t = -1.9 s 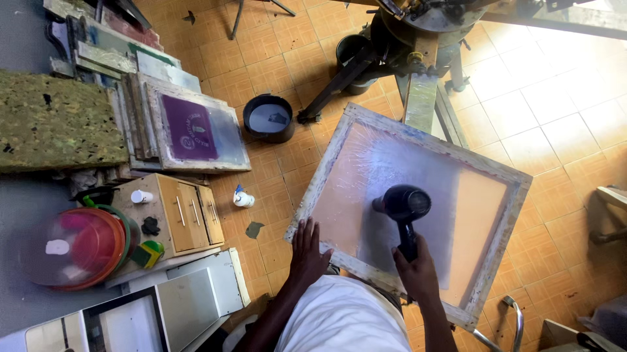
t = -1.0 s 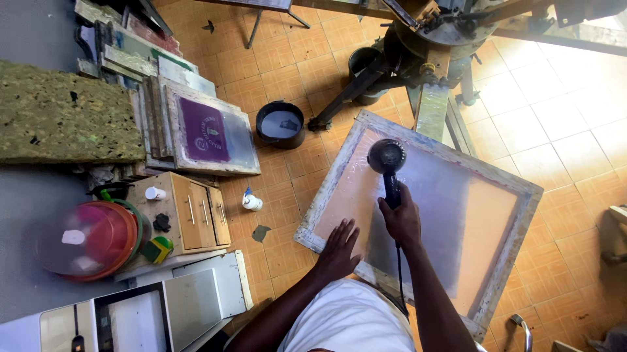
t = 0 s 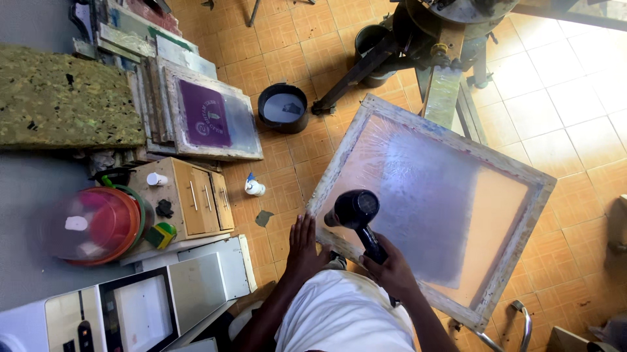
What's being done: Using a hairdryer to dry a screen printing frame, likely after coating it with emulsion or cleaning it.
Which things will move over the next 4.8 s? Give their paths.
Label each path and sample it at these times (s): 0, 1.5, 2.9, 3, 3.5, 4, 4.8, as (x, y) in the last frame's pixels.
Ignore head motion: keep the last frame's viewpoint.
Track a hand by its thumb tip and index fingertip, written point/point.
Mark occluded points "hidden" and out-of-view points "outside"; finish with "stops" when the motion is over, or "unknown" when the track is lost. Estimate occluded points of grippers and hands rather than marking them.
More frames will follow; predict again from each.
black hairdryer: (357, 215) (385, 190) (386, 238) (395, 247) (463, 287) (504, 330) (514, 279)
left hand: (331, 246)/(314, 217) (349, 243)/(341, 220) (341, 222)/(346, 209) (345, 226)/(351, 214) (377, 250)/(383, 229) (401, 271)/(411, 246) (403, 262)/(412, 236)
right hand: (360, 257)/(362, 237) (380, 232)/(391, 214) (387, 281)/(392, 262) (394, 293)/(404, 269) (439, 325)/(450, 317) (466, 351)/outside (476, 301)/(482, 308)

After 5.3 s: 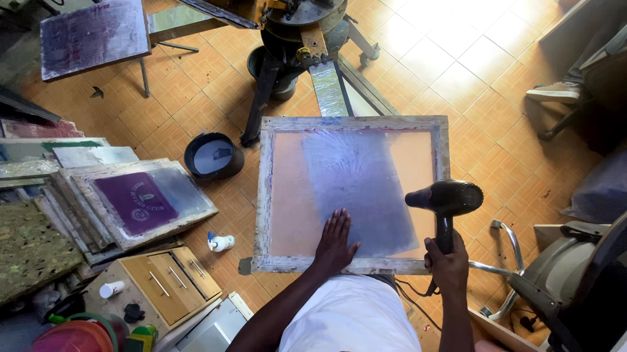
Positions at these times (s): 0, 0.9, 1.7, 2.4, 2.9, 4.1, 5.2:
black hairdryer: (447, 203) (458, 184) (460, 135) (426, 138) (416, 183) (366, 186) (368, 222)
left hand: (359, 244)/(349, 215) (358, 242)/(349, 216) (359, 244)/(350, 217) (359, 243)/(350, 217) (358, 244)/(350, 216) (340, 260)/(343, 245) (332, 250)/(330, 231)
right hand: (426, 239)/(437, 243) (434, 218)/(442, 216) (442, 174)/(452, 165) (414, 176)/(422, 171) (406, 222)/(413, 213) (365, 225)/(370, 214) (370, 265)/(374, 249)

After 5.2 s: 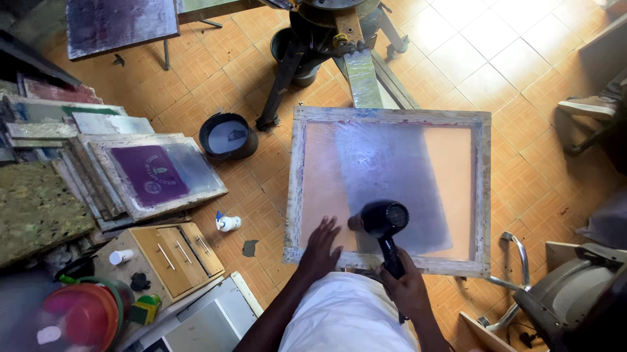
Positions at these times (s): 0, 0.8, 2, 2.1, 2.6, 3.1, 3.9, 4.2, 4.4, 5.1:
black hairdryer: (382, 224) (327, 229) (421, 232) (420, 226) (426, 246) (416, 231) (406, 237) (440, 250) (471, 262) (477, 260)
left hand: (341, 247)/(341, 228) (315, 261)/(290, 231) (363, 250)/(355, 220) (361, 250)/(353, 219) (359, 247)/(349, 217) (365, 249)/(360, 221) (359, 246)/(354, 220) (380, 253)/(377, 224) stops
right hand: (380, 268)/(385, 251) (340, 270)/(342, 248) (405, 273)/(415, 273) (407, 268)/(417, 253) (412, 288)/(422, 285) (402, 272)/(410, 265) (395, 280)/(402, 270) (419, 291)/(430, 294) (442, 299)/(449, 301) (444, 292)/(454, 296)

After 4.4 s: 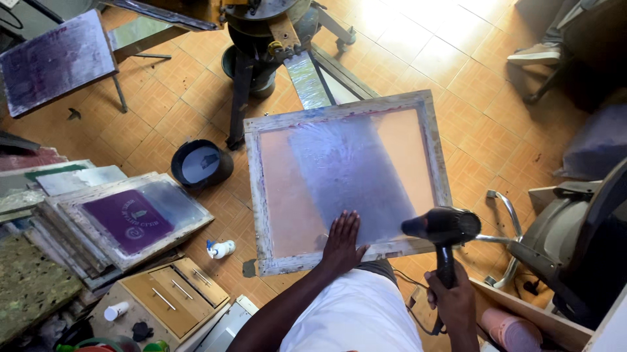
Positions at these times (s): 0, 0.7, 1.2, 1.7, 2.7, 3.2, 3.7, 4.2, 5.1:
black hairdryer: (445, 231) (450, 227) (411, 210) (427, 238) (449, 194) (441, 169) (434, 133) (416, 103) (445, 158)
left hand: (368, 245)/(359, 216) (364, 245)/(356, 217) (363, 244)/(354, 217) (360, 238)/(344, 212) (346, 230)/(323, 208) (342, 227)/(320, 207) stops
right hand: (426, 273)/(433, 274) (428, 266)/(438, 268) (395, 251)/(405, 250) (417, 282)/(426, 280) (430, 235)/(438, 236) (426, 209)/(433, 199) (421, 172)/(431, 162) (405, 145)/(419, 130) (426, 198)/(437, 188)

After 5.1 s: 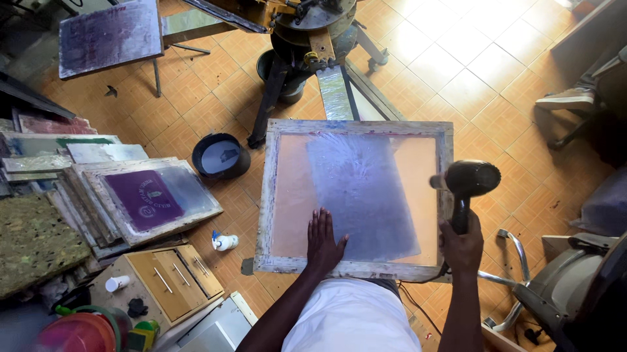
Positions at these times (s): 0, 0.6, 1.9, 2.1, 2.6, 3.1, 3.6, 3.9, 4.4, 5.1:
black hairdryer: (466, 184) (463, 193) (417, 144) (414, 151) (447, 161) (444, 143) (401, 135) (391, 148) (417, 184) (388, 187)
left hand: (348, 235)/(329, 213) (348, 236)/(331, 213) (348, 236)/(330, 214) (348, 236)/(330, 214) (347, 235)/(330, 213) (348, 240)/(333, 216) (350, 243)/(336, 219) stops
right hand: (442, 221)/(454, 213) (439, 230)/(450, 224) (405, 182)/(412, 176) (402, 190)/(410, 182) (425, 200)/(437, 193) (426, 182)/(435, 176) (391, 175)/(400, 162) (385, 189)/(392, 176) (407, 223)/(421, 207) (382, 229)/(389, 216)

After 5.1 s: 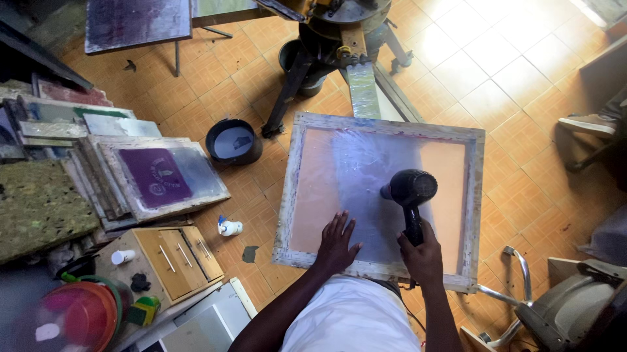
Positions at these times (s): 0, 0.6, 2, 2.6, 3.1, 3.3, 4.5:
black hairdryer: (410, 193) (393, 213) (347, 222) (322, 230) (365, 246) (404, 256) (404, 237)
left hand: (361, 244)/(355, 220) (346, 251)/(350, 243) (330, 263)/(314, 237) (314, 276)/(321, 265) (337, 264)/(330, 235) (367, 266)/(364, 232) (343, 248)/(333, 220)
right hand: (399, 234)/(407, 222) (390, 256)/(396, 241) (355, 265)/(362, 242) (334, 273)/(334, 254) (373, 293)/(377, 270) (397, 301)/(405, 289) (393, 279)/(400, 272)

